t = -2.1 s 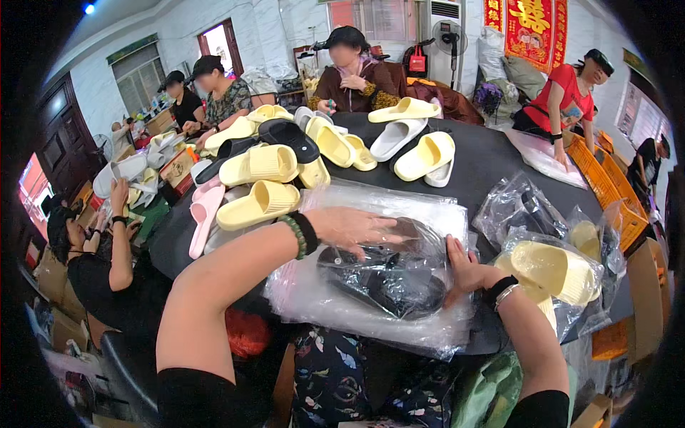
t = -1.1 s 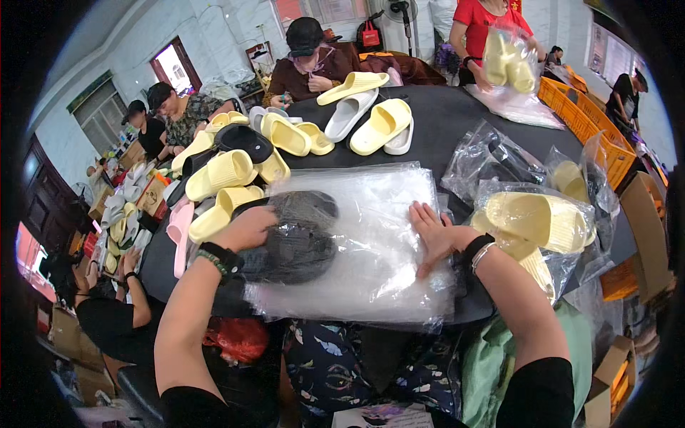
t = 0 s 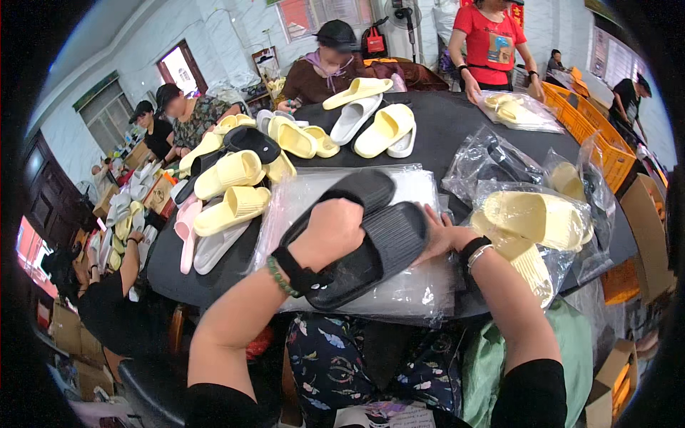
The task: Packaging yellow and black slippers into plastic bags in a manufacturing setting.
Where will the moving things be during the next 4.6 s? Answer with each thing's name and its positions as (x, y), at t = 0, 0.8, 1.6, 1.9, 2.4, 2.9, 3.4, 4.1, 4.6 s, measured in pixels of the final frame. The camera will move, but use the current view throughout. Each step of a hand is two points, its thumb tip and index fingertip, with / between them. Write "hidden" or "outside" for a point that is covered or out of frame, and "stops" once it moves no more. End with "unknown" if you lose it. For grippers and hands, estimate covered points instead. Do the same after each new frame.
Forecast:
pair of black slippers: (355, 240) (300, 240) (300, 240) (313, 228) (317, 237) (316, 240) stops
left hand: (354, 227)/(348, 221) (283, 233)/(281, 230) (285, 229)/(283, 226) (294, 218)/(290, 216) (300, 225)/(295, 223) (303, 227)/(296, 227) (301, 229)/(297, 227) stops

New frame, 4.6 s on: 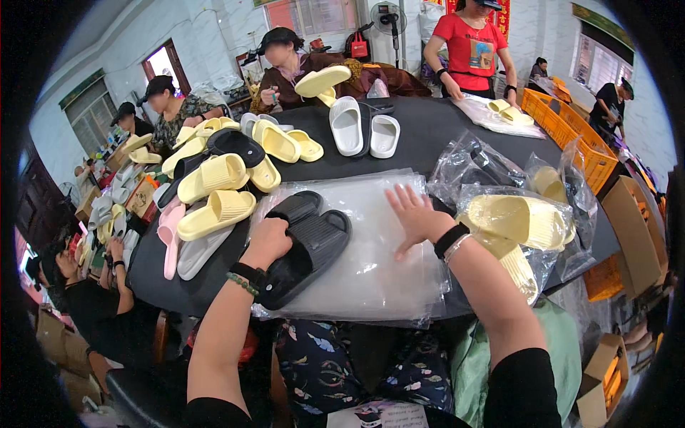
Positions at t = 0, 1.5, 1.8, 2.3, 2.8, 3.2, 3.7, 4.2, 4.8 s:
pair of black slippers: (303, 246) (311, 250) (252, 226) (196, 194) stops
left hand: (285, 238)/(283, 235) (297, 242)/(298, 239) (234, 216)/(239, 212) (267, 192)/(261, 181) (462, 219)/(459, 205) (382, 233)/(374, 221) (381, 233)/(372, 218) (376, 235)/(369, 222) unknown
right hand: (401, 261)/(393, 191) (401, 266)/(404, 202) unknown

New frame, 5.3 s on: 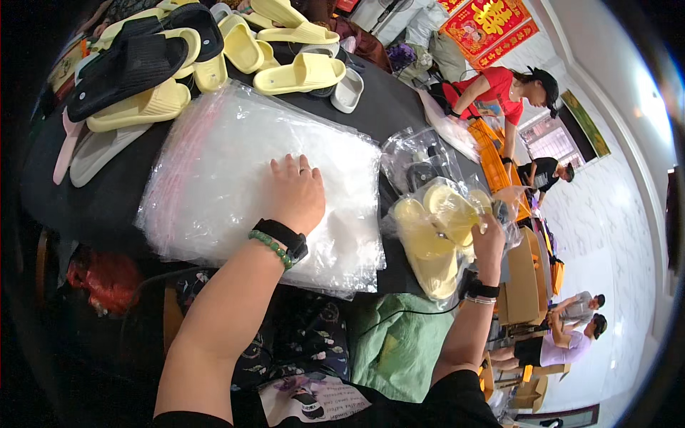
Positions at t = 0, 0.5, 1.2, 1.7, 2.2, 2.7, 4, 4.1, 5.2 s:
pair of yellow slippers: (437, 230) (430, 149) (288, 142) (288, 142) (296, 170) (305, 168) (293, 182) stops
clear plastic bag: (435, 230) (431, 154) (279, 147) (283, 148) (289, 172) (296, 163) (278, 183) (277, 183) (294, 189)
left hand: (318, 190)/(313, 169) (318, 195)/(314, 170) (324, 192)/(323, 177) (325, 196)/(320, 180) (342, 182)/(340, 159) (322, 178)/(315, 162) (204, 170)/(199, 140) (205, 169)/(201, 138) (195, 147)/(195, 170)
right hand: (477, 225)/(485, 213) (498, 139)/(506, 121) (372, 192)/(370, 165) (372, 188)/(375, 167) (380, 230)/(386, 224) (364, 245)/(368, 238) (346, 253)/(353, 177) (346, 252)/(353, 178) (335, 255)/(352, 181)

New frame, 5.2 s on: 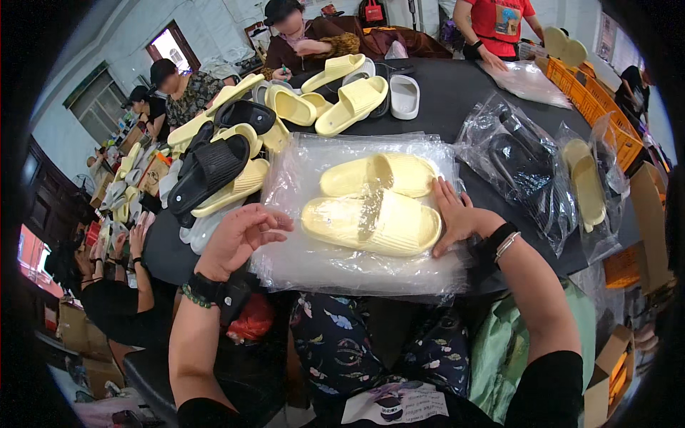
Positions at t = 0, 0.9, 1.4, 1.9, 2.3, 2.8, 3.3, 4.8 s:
pair of yellow slippers: (372, 203) (372, 203) (377, 206) (272, 204) (226, 146) (374, 219) (403, 192) (346, 207)
left hand: (264, 210)/(270, 225) (341, 216)/(364, 179) (363, 201)/(377, 193) (266, 202)/(273, 191) (204, 145)/(204, 136) (370, 206)/(366, 204) (401, 184)/(396, 181) (324, 202)/(327, 198)

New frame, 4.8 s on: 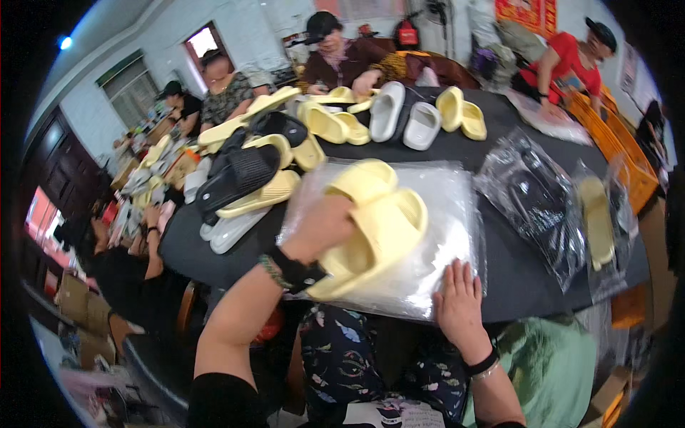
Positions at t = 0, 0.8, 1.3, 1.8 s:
pair of yellow slippers: (366, 227) (227, 134) (216, 151) (216, 151)
left hand: (346, 220)/(348, 216) (219, 124)/(222, 110) (455, 224)/(455, 207) (430, 251)/(424, 243)

